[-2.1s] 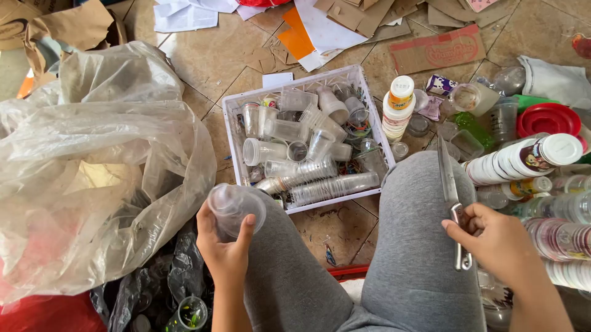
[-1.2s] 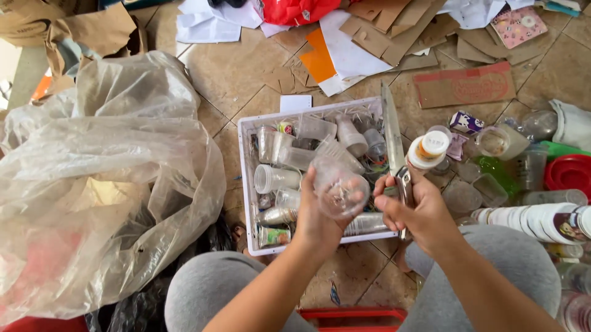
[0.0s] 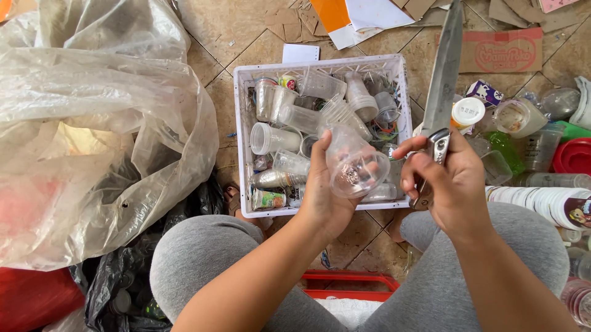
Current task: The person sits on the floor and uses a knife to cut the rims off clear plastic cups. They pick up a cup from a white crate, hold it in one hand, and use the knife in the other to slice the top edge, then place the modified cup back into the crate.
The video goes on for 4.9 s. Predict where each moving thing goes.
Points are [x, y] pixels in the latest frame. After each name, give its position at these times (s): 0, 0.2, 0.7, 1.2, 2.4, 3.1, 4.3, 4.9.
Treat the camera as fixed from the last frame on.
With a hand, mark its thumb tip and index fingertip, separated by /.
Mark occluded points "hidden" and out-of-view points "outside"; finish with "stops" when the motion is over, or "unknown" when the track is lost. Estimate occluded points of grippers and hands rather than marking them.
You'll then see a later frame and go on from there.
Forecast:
clear plastic cup: [355, 163] [347, 158] [336, 158] [333, 152] [325, 150] [349, 160] [332, 156] [335, 152]
kitchen knife: [438, 115] [444, 115] [406, 162] [386, 183] [389, 173] [406, 164] [390, 179] [393, 180]
left hand: [324, 136]/[360, 143] [314, 131]/[356, 141] [305, 139]/[344, 139] [302, 134]/[337, 129] [294, 131]/[324, 132] [312, 128]/[342, 138] [294, 121]/[323, 127] [296, 113]/[326, 113]
right hand: [419, 159]/[418, 141] [449, 140]/[424, 134] [415, 166]/[402, 172] [392, 178]/[376, 179] [395, 168]/[380, 173] [378, 178]/[383, 169] [397, 170]/[382, 142] [399, 171]/[385, 139]

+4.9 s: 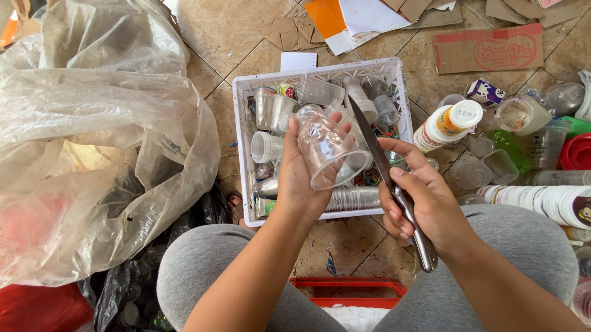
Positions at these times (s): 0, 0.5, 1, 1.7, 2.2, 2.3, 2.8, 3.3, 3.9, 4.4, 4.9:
kitchen knife: [390, 180] [391, 182] [393, 183] [391, 182] [390, 179] [390, 180] [388, 182] [383, 182] [386, 178] [389, 177] [401, 168]
left hand: [289, 114]/[321, 112] [297, 128]/[326, 124] [303, 126]/[316, 121] [301, 125]/[322, 119] [300, 127]/[318, 121] [300, 125]/[318, 118] [295, 114]/[312, 109] [306, 118]/[318, 111] [293, 114]/[314, 112] [303, 118]/[321, 116] [302, 117]/[322, 115]
right hand: [395, 170]/[381, 138] [394, 172]/[378, 141] [395, 171]/[376, 142] [393, 171]/[376, 140] [393, 169]/[377, 139] [394, 169]/[379, 138] [392, 170]/[376, 140] [387, 173]/[371, 143] [391, 168]/[377, 138] [392, 167]/[378, 137] [404, 160]/[390, 133]

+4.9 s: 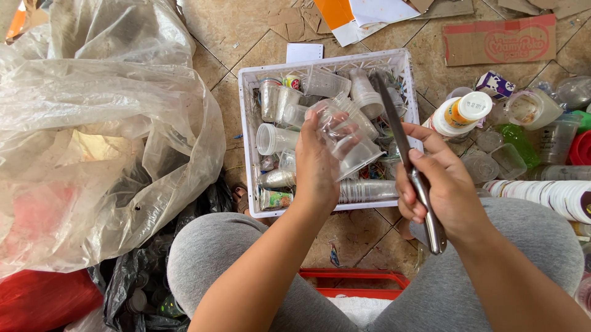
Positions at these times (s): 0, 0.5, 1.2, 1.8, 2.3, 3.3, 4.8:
clear plastic cup: [344, 140] [358, 151] [359, 151] [360, 151] [361, 149] [356, 147] [350, 131]
kitchen knife: [408, 161] [431, 144] [432, 139] [428, 140] [429, 137] [445, 133] [405, 157]
left hand: [310, 110]/[329, 108] [325, 121]/[353, 124] [329, 122]/[350, 122] [330, 123]/[357, 125] [331, 122]/[350, 121] [323, 119]/[344, 117] [317, 111]/[325, 111]
right hand: [412, 153]/[397, 127] [400, 176]/[422, 119] [401, 171]/[428, 114] [399, 172]/[422, 112] [400, 169]/[416, 116] [419, 158]/[433, 120] [409, 147]/[402, 159]

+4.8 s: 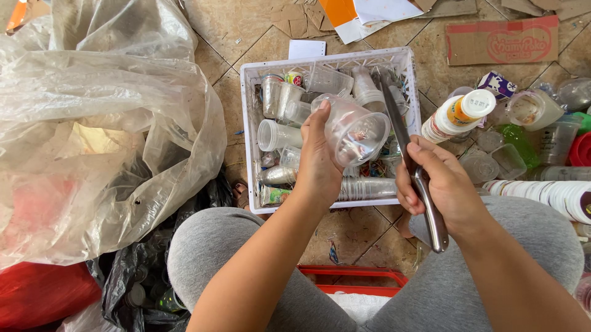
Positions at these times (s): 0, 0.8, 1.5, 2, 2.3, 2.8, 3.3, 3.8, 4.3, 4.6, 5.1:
clear plastic cup: [353, 130] [354, 137] [357, 125] [359, 124] [367, 114] [380, 102] [392, 111] [395, 130] [389, 133] [393, 137] [392, 138]
kitchen knife: [407, 157] [421, 156] [422, 155] [421, 155] [423, 155] [433, 152] [443, 145] [439, 147] [429, 147] [433, 146] [450, 139]
left hand: [320, 109]/[327, 110] [318, 118]/[356, 107] [319, 106]/[337, 106] [322, 105]/[333, 96] [325, 105]/[349, 106] [342, 109]/[348, 105] [374, 134]/[360, 110] [404, 169]/[391, 99] [375, 123]/[391, 105] [378, 126]/[396, 115] [376, 124]/[393, 116]
right hand: [412, 147]/[405, 159] [424, 142]/[416, 155] [424, 139]/[416, 155] [425, 140]/[416, 155] [426, 140]/[417, 155] [438, 142]/[428, 151] [446, 143]/[436, 139] [444, 140]/[433, 149] [434, 139]/[427, 154] [440, 135]/[432, 152] [455, 131]/[443, 144]

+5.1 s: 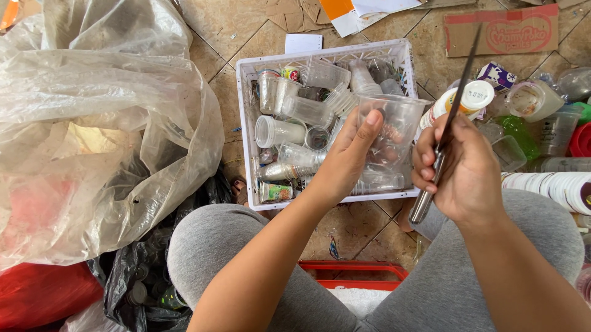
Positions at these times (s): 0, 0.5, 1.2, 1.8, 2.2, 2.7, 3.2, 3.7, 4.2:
clear plastic cup: [389, 130] [391, 133] [392, 136] [389, 137] [394, 142] [396, 142] [432, 138] [415, 129] [414, 128]
kitchen knife: [448, 129] [437, 132] [436, 130] [474, 109] [482, 105] [491, 108] [551, 117] [517, 131] [454, 141]
left hand: [372, 116]/[390, 107] [375, 118]/[394, 117] [379, 119]/[397, 121] [377, 119]/[396, 119] [383, 124]/[398, 125] [386, 125]/[400, 128] [445, 121]/[441, 114] [422, 110]/[421, 94] [421, 109]/[422, 91]
right hand: [453, 121]/[441, 135] [442, 125]/[433, 137] [444, 121]/[434, 135] [447, 130]/[461, 110] [439, 139]/[462, 107] [443, 135]/[470, 113] [485, 120]/[520, 123] [463, 138]/[489, 139] [450, 153]/[442, 141]

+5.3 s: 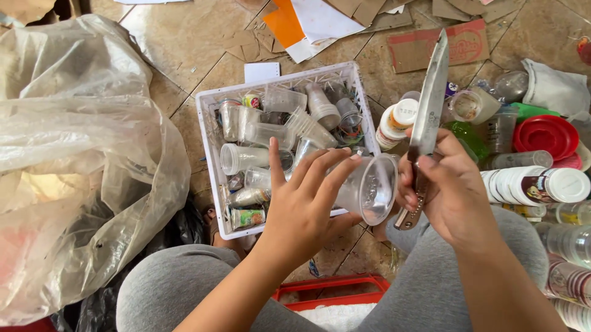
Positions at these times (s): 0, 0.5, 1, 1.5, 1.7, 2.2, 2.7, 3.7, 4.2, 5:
clear plastic cup: [360, 187] [280, 217] [276, 214] [281, 212] [277, 210] [271, 207] [276, 205] [280, 197] [280, 191] [305, 196]
kitchen knife: [424, 134] [368, 206] [361, 206] [353, 208] [351, 205] [336, 199] [336, 199] [332, 200] [371, 158] [364, 159]
left hand: [369, 213]/[355, 158] [298, 223]/[262, 211] [294, 224]/[280, 181] [298, 222]/[285, 183] [294, 220]/[281, 180] [281, 205]/[277, 173] [283, 204]/[281, 174] [293, 200]/[281, 167] [288, 207]/[271, 162] [318, 203]/[303, 170]
right hand: [423, 161]/[415, 140] [383, 215]/[376, 206] [369, 209]/[367, 203] [361, 210]/[364, 210] [359, 206]/[359, 201] [344, 197]/[348, 203] [344, 197]/[351, 205] [340, 200]/[342, 211] [384, 164]/[357, 162] [348, 203]/[348, 153]

